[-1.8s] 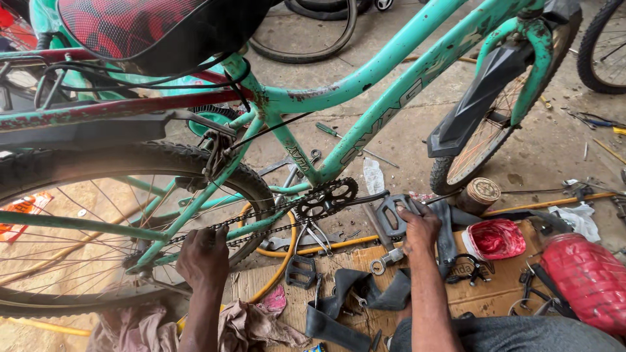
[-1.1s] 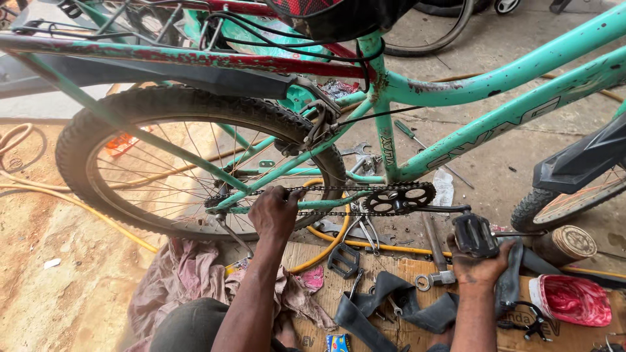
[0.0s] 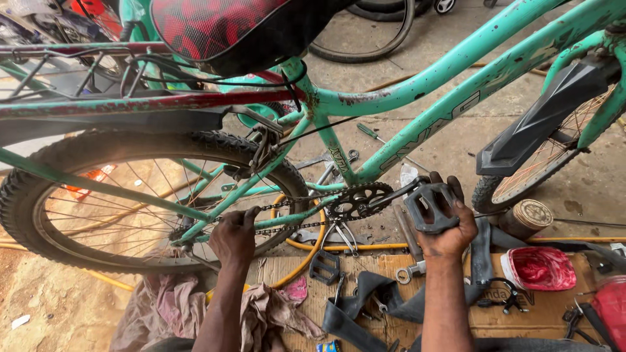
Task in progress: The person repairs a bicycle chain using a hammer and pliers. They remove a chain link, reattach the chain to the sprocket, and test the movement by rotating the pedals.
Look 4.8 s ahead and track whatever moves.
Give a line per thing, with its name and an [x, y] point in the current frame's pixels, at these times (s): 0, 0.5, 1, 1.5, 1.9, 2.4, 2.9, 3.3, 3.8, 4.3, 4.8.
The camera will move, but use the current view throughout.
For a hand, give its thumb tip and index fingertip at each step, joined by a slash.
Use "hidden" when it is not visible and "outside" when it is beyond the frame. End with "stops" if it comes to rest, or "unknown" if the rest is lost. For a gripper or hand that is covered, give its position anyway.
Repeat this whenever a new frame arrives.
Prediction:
L-shaped metal socket wrench: [201, 259] [201, 259] [201, 259] [201, 259] [182, 265] [111, 256] [204, 253] [232, 247] [225, 264] [222, 266] [216, 258]
bicycle chain: [279, 204] [274, 205] [275, 204] [285, 216] stops
left hand: [256, 208]/[249, 215] [260, 212]/[248, 226] [256, 215]/[253, 215] [172, 247]/[172, 244] [112, 239]/[100, 238] [27, 266]/[25, 268] [147, 248]/[133, 242] [208, 268]/[180, 242] [207, 265]/[180, 242] [205, 265]/[177, 240] [198, 252]/[177, 239]
right hand: [460, 204]/[452, 178] [399, 221]/[392, 221] [318, 240]/[318, 230] [257, 274]/[262, 262] [148, 298]/[157, 297] [103, 300]/[97, 287] [224, 250]/[227, 248] [268, 243]/[268, 237] [259, 264]/[259, 256] [232, 266]/[250, 265] [237, 260]/[252, 255]

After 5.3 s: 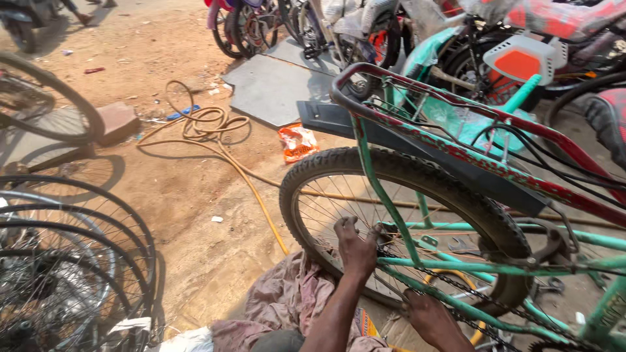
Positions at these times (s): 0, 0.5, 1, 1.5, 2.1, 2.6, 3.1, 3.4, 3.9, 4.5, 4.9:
L-shaped metal socket wrench: [390, 289] [397, 293] [393, 288] [388, 281] [385, 274] [388, 268] [384, 281] [379, 291] [372, 289] [432, 340] outside
left hand: [378, 224]/[353, 215] [373, 228]/[346, 225] [362, 228]/[358, 231] [355, 222]/[355, 224] [345, 221]/[351, 223] [330, 228]/[345, 224] [335, 227]/[349, 227] [329, 229]/[344, 229] [333, 225]/[343, 227] [332, 209]/[326, 207] [461, 261]/[455, 243]
right hand: [405, 306]/[409, 301] [406, 308]/[408, 293] [403, 315]/[405, 308] [386, 303]/[395, 305] [391, 295]/[406, 306] [394, 297]/[406, 300] [385, 301]/[396, 307] [387, 306]/[399, 311] [379, 304]/[391, 310] outside outside

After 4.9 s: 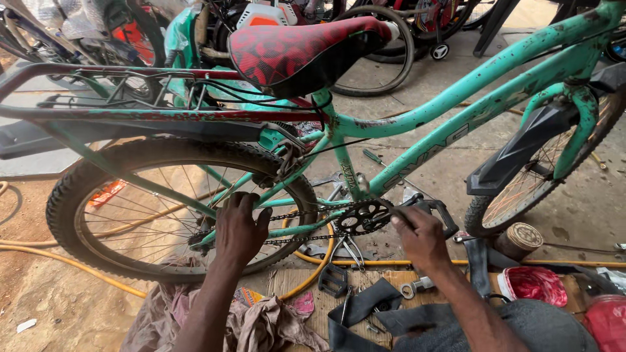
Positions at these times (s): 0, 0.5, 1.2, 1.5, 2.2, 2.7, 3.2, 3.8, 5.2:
black bicycle pedal on crank arm: [436, 215] [420, 223] [425, 216] [430, 213] [438, 216] [431, 218] [434, 216] [428, 216] [428, 216]
L-shaped metal socket wrench: [382, 201] [417, 197] [413, 195] [406, 196] [395, 202] [388, 207] [385, 208] [382, 212] [366, 230]
left hand: [268, 210]/[257, 199] [305, 221]/[302, 208] [295, 220]/[288, 215] [299, 208]/[293, 203] [289, 200]/[282, 195] [294, 214]/[279, 196] [300, 241]/[297, 216] [305, 239]/[298, 218] [301, 223]/[292, 214]
right hand: [396, 221]/[395, 213] [424, 218]/[421, 210] [418, 216]/[415, 208] [413, 217]/[410, 211] [400, 219]/[396, 212] [392, 222]/[390, 218] [391, 222]/[389, 220] [386, 225]/[384, 221] [373, 239]/[373, 233]

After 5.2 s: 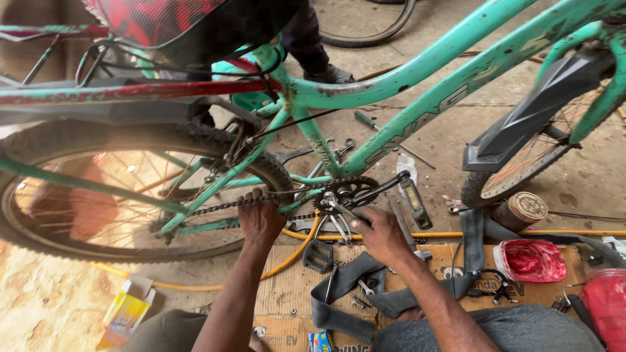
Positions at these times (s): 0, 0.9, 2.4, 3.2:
L-shaped metal socket wrench: [346, 212] [339, 217] [355, 210] [356, 251]
left hand: [278, 205]/[267, 196] [276, 206]/[270, 206] [281, 206]/[264, 197] [289, 208]/[281, 202]
right hand: [354, 223]/[355, 214] [347, 228]/[347, 218] [360, 221]/[361, 211] [373, 260]/[369, 251]

